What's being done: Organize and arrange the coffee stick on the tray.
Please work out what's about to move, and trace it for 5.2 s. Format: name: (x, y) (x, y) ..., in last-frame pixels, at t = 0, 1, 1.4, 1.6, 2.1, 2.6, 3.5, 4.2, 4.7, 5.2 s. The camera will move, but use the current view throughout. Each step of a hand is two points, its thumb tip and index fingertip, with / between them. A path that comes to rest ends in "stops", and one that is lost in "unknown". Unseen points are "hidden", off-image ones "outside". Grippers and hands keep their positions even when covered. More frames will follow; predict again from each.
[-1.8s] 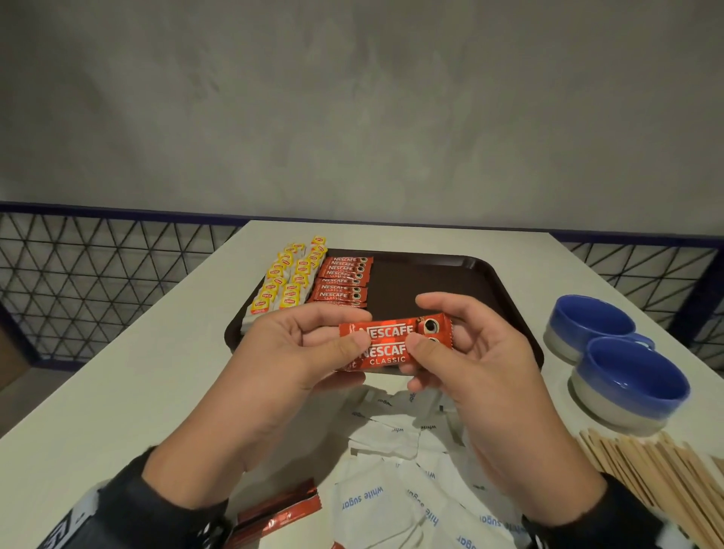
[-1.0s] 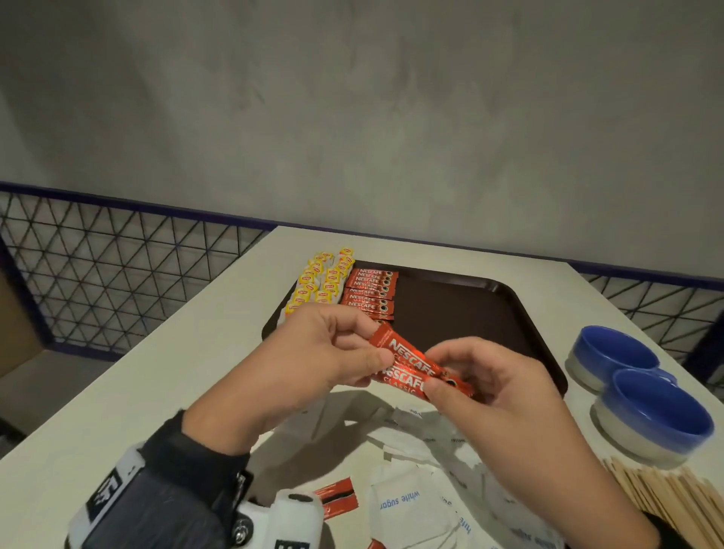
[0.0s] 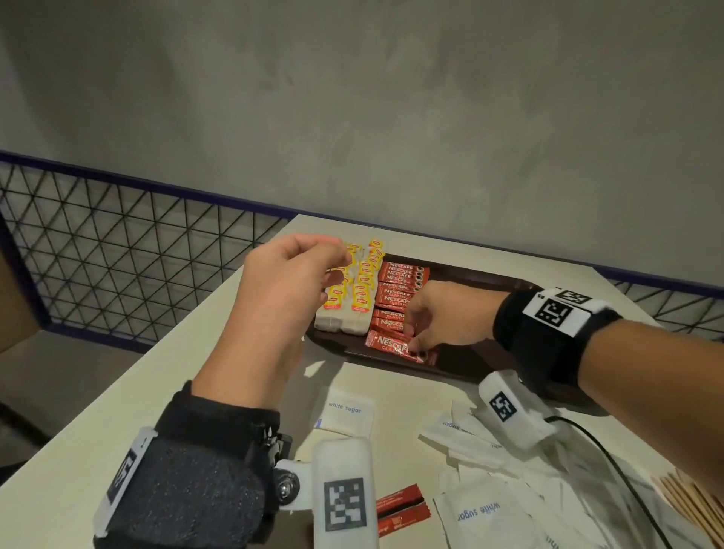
left hand: (344, 251)/(345, 247) (351, 256)/(354, 256) (353, 255)/(356, 256) (350, 254)/(352, 254) (352, 255)/(354, 257) (353, 258)/(356, 259) (352, 257)/(357, 258) (354, 261)/(358, 264) (354, 261)/(359, 262) (353, 255)/(355, 256)
right hand: (408, 348)/(409, 339) (411, 346)/(406, 341) (407, 338)/(403, 336) (407, 331)/(398, 329) (409, 319)/(396, 321) (397, 349)/(401, 345) (405, 319)/(412, 313) (416, 305)/(398, 301) (409, 309)/(393, 305) (398, 323)/(389, 316)

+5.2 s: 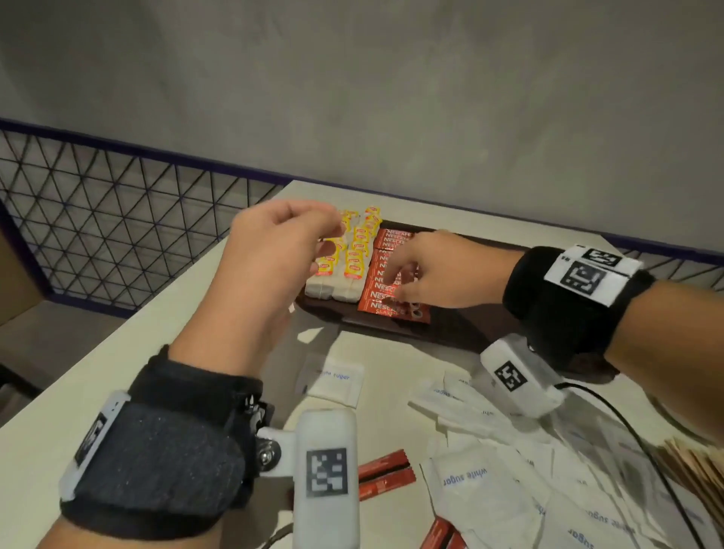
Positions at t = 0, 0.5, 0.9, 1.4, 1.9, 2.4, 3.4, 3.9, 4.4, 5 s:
pair of red Nescafe coffee sticks: (381, 475) outside (354, 514) (490, 343) (504, 329) (506, 332) (447, 303) (394, 312) (395, 318) (393, 318)
left hand: (338, 215)/(340, 216) (326, 200)/(327, 199) (323, 198)/(324, 199) (487, 294)/(474, 315) (493, 322)/(491, 315) (495, 322)/(483, 292) (429, 280)/(423, 253) (323, 207)/(321, 196) (333, 209)/(332, 200) (335, 210)/(336, 203)
right hand: (391, 290)/(382, 283) outside/(373, 519) (378, 522)/(368, 522) (508, 349)/(477, 339) (533, 349)/(532, 316) (536, 340)/(543, 307) (455, 308)/(464, 309) (400, 316)/(403, 308) (396, 314)/(393, 311) (394, 320)/(390, 301)

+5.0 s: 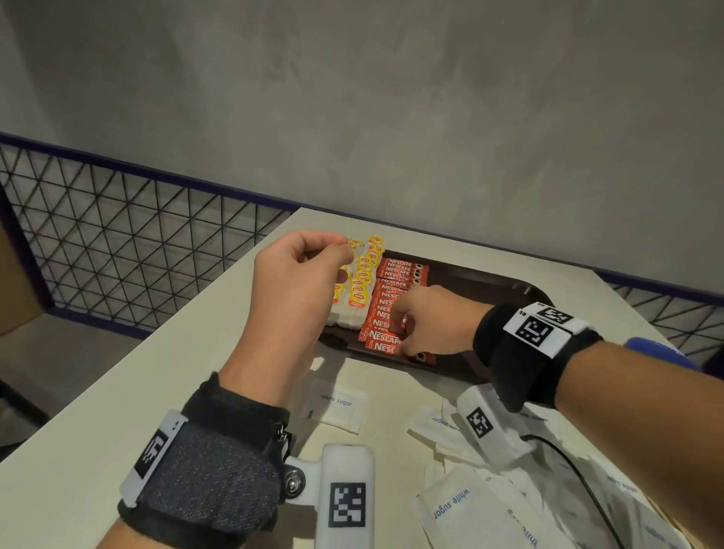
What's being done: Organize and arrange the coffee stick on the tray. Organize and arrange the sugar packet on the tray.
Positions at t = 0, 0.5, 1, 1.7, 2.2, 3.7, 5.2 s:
pair of red Nescafe coffee sticks: (394, 344) (385, 343) (399, 337) (424, 327) stops
small stack of white sugar packets: hidden hidden hidden (487, 468) (510, 422) (532, 398) (520, 367)
left hand: (346, 246)/(348, 240) (348, 246)/(349, 242) (468, 319)/(454, 319) (464, 505)/(486, 441) (485, 415)/(505, 368) (520, 417)/(518, 406) (507, 369)/(497, 346)
right hand: (396, 346)/(392, 328) (384, 347)/(393, 334) (484, 393)/(470, 367) (484, 481)/(475, 442) (501, 400)/(501, 376) (544, 368)/(543, 342) (527, 384)/(536, 345)

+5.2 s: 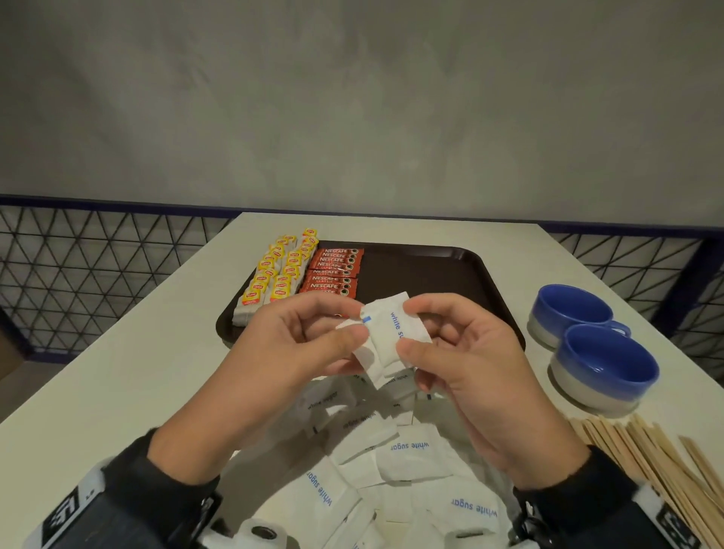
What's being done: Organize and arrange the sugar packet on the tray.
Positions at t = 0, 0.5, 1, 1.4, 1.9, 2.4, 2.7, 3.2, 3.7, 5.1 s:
small stack of white sugar packets: (387, 336) (379, 340) (384, 338) (381, 336) (367, 319) (388, 244) (383, 247) (382, 248) (380, 246) (367, 248)
left hand: (366, 341)/(364, 320) (356, 344)/(356, 307) (341, 339)/(359, 310) (355, 339)/(359, 305) (337, 323)/(344, 293) (317, 304)/(316, 292) (313, 297)/(312, 292) (316, 304)/(316, 300) (314, 308)/(316, 305) (321, 431)/(303, 411)
right hand: (399, 351)/(402, 312) (394, 344)/(383, 336) (400, 340)/(389, 332) (395, 341)/(387, 333) (379, 325)/(375, 327) (394, 243)/(392, 241) (387, 247)/(386, 243) (390, 247)/(386, 235) (381, 254)/(384, 229) (397, 361)/(375, 332)

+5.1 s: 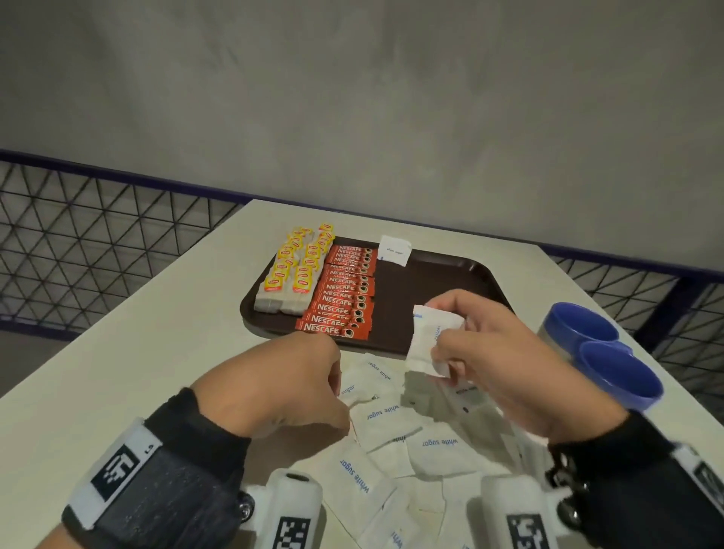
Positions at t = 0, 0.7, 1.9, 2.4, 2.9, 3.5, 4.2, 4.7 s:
small stack of white sugar packets: (432, 340) (423, 304) (414, 324) (419, 334) (428, 335) (418, 345) (422, 323) (413, 323)
left hand: (353, 420)/(334, 399) (397, 320)/(411, 325) (397, 304)/(404, 317) (391, 282)/(419, 325) (409, 340)/(420, 318) (406, 332)/(418, 311) (412, 337)/(419, 312) (399, 339)/(397, 300)
right hand: (436, 358)/(417, 328) (434, 325)/(422, 306) (434, 330)/(419, 314) (425, 331)/(418, 322) (436, 333)/(424, 317) (419, 347)/(408, 323) (438, 328)/(425, 330) (418, 330)/(413, 331)

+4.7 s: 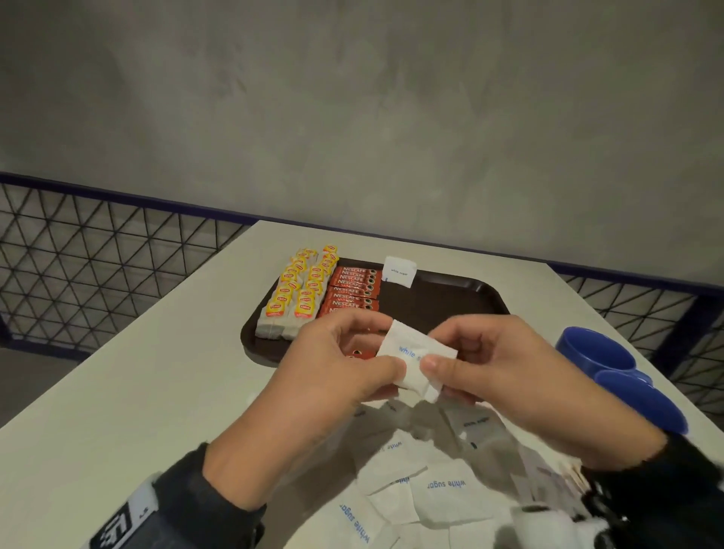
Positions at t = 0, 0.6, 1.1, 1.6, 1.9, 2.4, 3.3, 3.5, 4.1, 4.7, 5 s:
small stack of white sugar packets: (415, 358) (405, 272) (399, 277) stops
white sugar packet: hidden hidden hidden hidden hidden hidden (390, 406) (397, 405) (426, 376) (453, 369) (460, 385)
white sugar packet: hidden hidden hidden hidden hidden hidden hidden hidden (375, 338) (389, 364) (406, 387)
left hand: (402, 372)/(399, 331) (326, 316)/(333, 304) (314, 322)/(326, 307) (322, 326)/(336, 315) (310, 311)/(323, 302) (317, 311)/(324, 303) (337, 322)/(341, 310) (336, 315)/(332, 299) (376, 358)/(384, 318) (391, 377)/(397, 326) (414, 411)/(417, 396)
right hand: (421, 364)/(415, 365) (415, 274)/(416, 274) (399, 283)/(409, 261) (400, 285)/(410, 247) (385, 270)/(397, 250) (367, 410)/(340, 408) (380, 433)/(360, 413) (381, 429)/(383, 418) (418, 372)/(416, 382) (444, 350)/(436, 365) (435, 375)/(429, 384)

